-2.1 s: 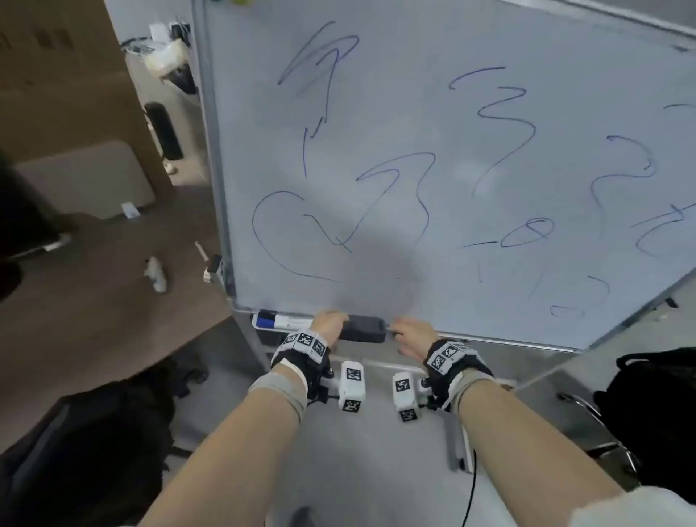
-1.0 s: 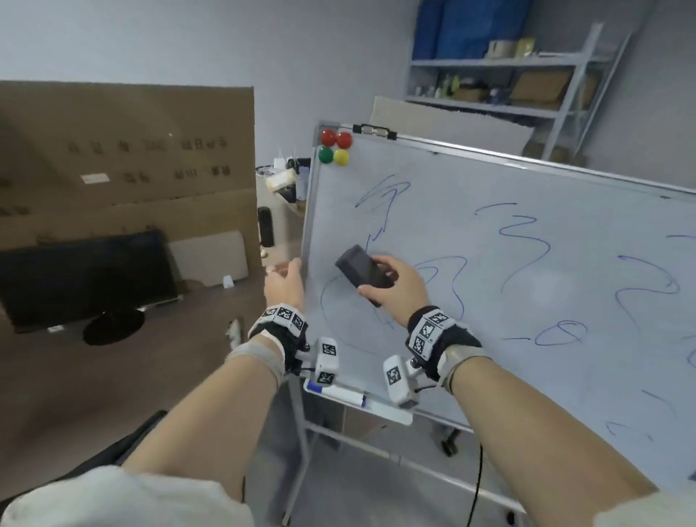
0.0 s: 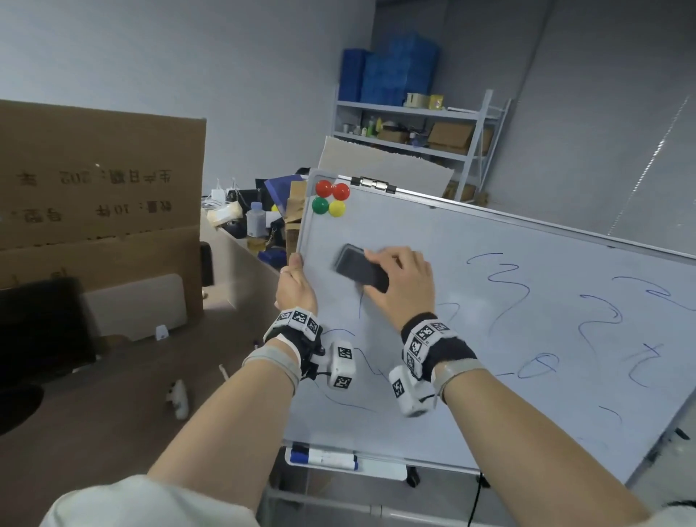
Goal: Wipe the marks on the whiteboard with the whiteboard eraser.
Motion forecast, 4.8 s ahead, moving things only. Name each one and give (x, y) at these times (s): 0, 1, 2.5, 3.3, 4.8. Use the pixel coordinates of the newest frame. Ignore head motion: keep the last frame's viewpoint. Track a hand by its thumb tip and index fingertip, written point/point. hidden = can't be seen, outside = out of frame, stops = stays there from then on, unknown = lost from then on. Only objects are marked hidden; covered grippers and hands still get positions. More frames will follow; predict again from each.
black whiteboard eraser: (362, 268) (368, 274) (322, 316) (330, 405) (387, 341)
left hand: (290, 253)/(305, 273) (293, 258)/(309, 278) (282, 347)/(287, 352) (276, 362)/(279, 366) (282, 329)/(288, 340)
right hand: (369, 288)/(371, 255) (369, 297)/(378, 268) (334, 335)/(326, 306) (348, 417)/(331, 398) (396, 360)/(400, 334)

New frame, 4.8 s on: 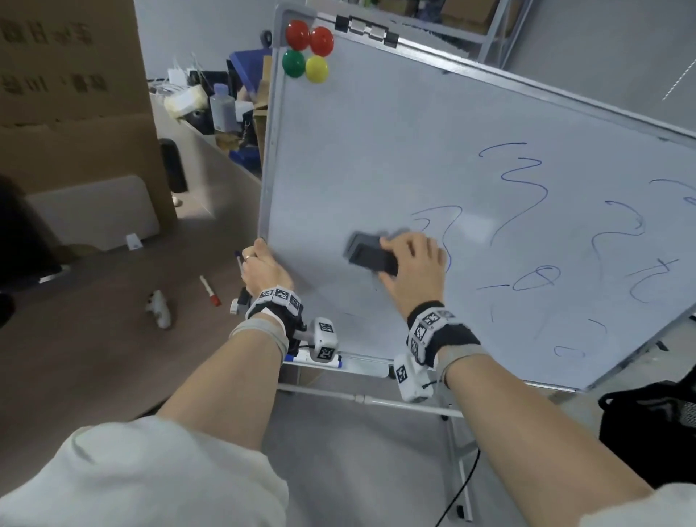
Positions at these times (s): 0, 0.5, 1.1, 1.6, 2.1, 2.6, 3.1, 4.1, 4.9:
black whiteboard eraser: (373, 254) (352, 321) (366, 311) (422, 199) (423, 230) (495, 145) (489, 149) (529, 213) (629, 214)
left hand: (252, 239)/(261, 251) (254, 273)/(253, 280) (255, 271)/(253, 278) (263, 192)/(263, 202) (263, 193)/(262, 201) (432, 68)/(417, 19) (453, 75)/(454, 51) (460, 90)/(456, 53) (638, 120)/(615, 105)
right hand: (382, 275)/(388, 246) (361, 343)/(360, 316) (373, 331)/(375, 304) (422, 223)/(441, 196) (425, 248)/(442, 225) (486, 166)/(522, 134) (476, 169)/(506, 151) (506, 221)/(535, 222) (608, 225)/(642, 221)

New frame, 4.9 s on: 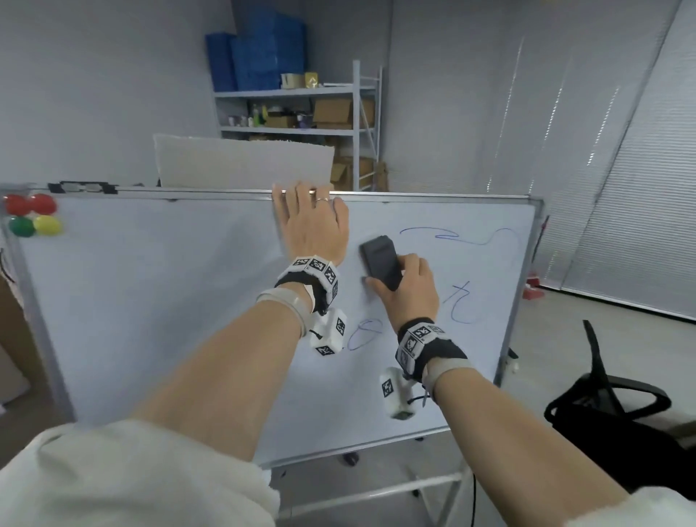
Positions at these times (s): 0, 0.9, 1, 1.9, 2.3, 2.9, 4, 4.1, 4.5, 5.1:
black whiteboard eraser: (382, 262) (394, 231) (421, 226) (476, 227) (487, 231) (467, 250) (485, 278) (487, 302) (455, 285) (340, 270)
left hand: (332, 199)/(325, 190) (335, 188)/(329, 192) (362, 185)/(356, 191) (441, 189)/(430, 195) (444, 195)/(436, 190) (434, 197)/(432, 186) (401, 202)/(389, 187) (392, 206)/(381, 189) (389, 206)/(381, 186) (278, 202)/(275, 184)
right hand: (368, 276)/(396, 265) (391, 248)/(407, 225) (412, 241)/(432, 225) (471, 236)/(492, 224) (479, 239)/(500, 231) (457, 261)/(477, 255) (470, 286)/(492, 287) (471, 308)/(496, 311) (436, 292)/(460, 296) (325, 282)/(354, 277)

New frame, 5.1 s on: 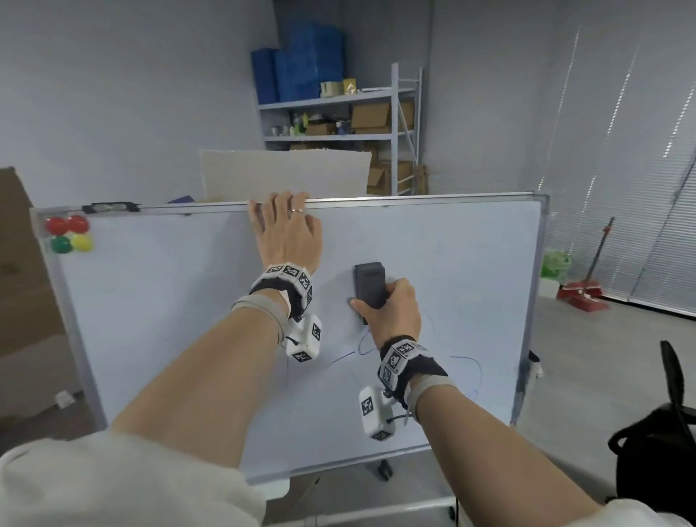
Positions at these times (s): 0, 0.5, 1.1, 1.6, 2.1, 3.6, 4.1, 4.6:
black whiteboard eraser: (370, 286) (346, 303) (264, 356) (284, 353) (295, 383) (300, 416) (311, 352) (348, 333)
left hand: (306, 217)/(303, 198) (305, 223)/(305, 197) (214, 241)/(210, 202) (221, 249)/(212, 201) (215, 439)/(180, 428) (249, 489)/(256, 486) (285, 465)/(258, 455) (289, 453)/(268, 450)
right hand: (354, 298)/(385, 293) (332, 318)/(362, 310) (272, 378)/(270, 348) (293, 378)/(291, 348) (311, 407)/(306, 376) (320, 428)/(298, 408) (322, 370)/(316, 340) (353, 350)/(358, 322)

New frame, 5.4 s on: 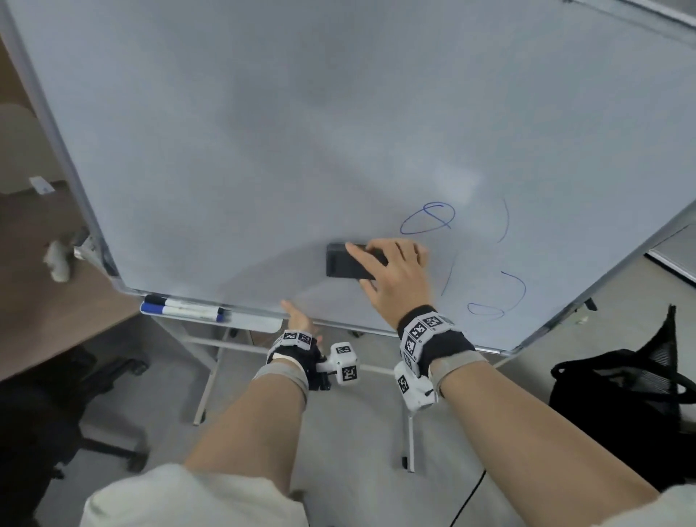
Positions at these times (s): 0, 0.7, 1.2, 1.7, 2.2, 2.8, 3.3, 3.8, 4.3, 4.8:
black whiteboard eraser: (355, 261) (377, 230) (439, 232) (459, 218) (380, 249) (335, 218) (418, 202) (467, 242) (497, 192) (501, 242)
left hand: (285, 295)/(304, 318) (294, 296)/(314, 321) (327, 301)/(344, 331) (345, 313)/(386, 337) (307, 303)/(340, 305) (309, 301)/(332, 313) (320, 306)/(350, 321) (362, 309)/(398, 312) (382, 313)/(419, 324) (394, 319)/(426, 323)
right hand: (369, 275)/(356, 241) (391, 244)/(383, 209) (444, 251)/(446, 215) (467, 236)/(473, 201) (406, 261)/(378, 237) (359, 226)/(333, 202) (430, 217)/(430, 185) (477, 258)/(474, 230) (507, 212)/(512, 177) (508, 259)/(512, 228)

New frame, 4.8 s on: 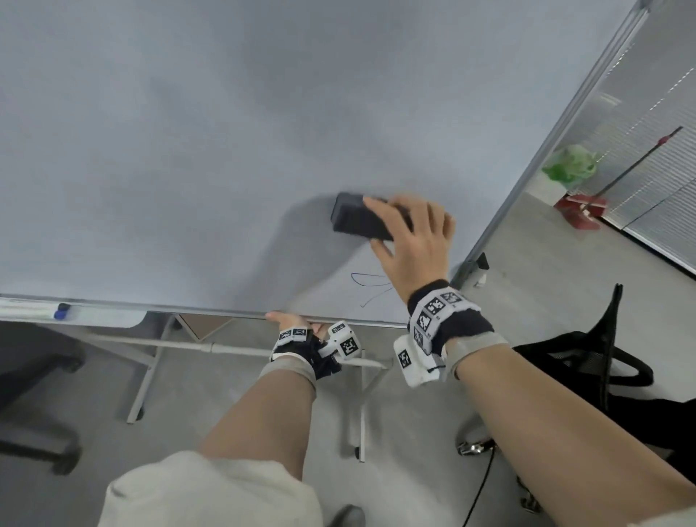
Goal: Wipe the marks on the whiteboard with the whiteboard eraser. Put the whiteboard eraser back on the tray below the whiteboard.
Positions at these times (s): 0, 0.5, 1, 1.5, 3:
black whiteboard eraser: (367, 217) (356, 298) (347, 303) (371, 296) (376, 246)
left hand: (275, 311)/(321, 314) (277, 304)/(314, 304) (278, 304)/(315, 314) (273, 312)/(303, 322) (320, 330)/(306, 342)
right hand: (380, 238)/(374, 200) (374, 313)/(358, 291) (364, 312)/(344, 292) (386, 308)/(377, 281) (384, 269)/(397, 237)

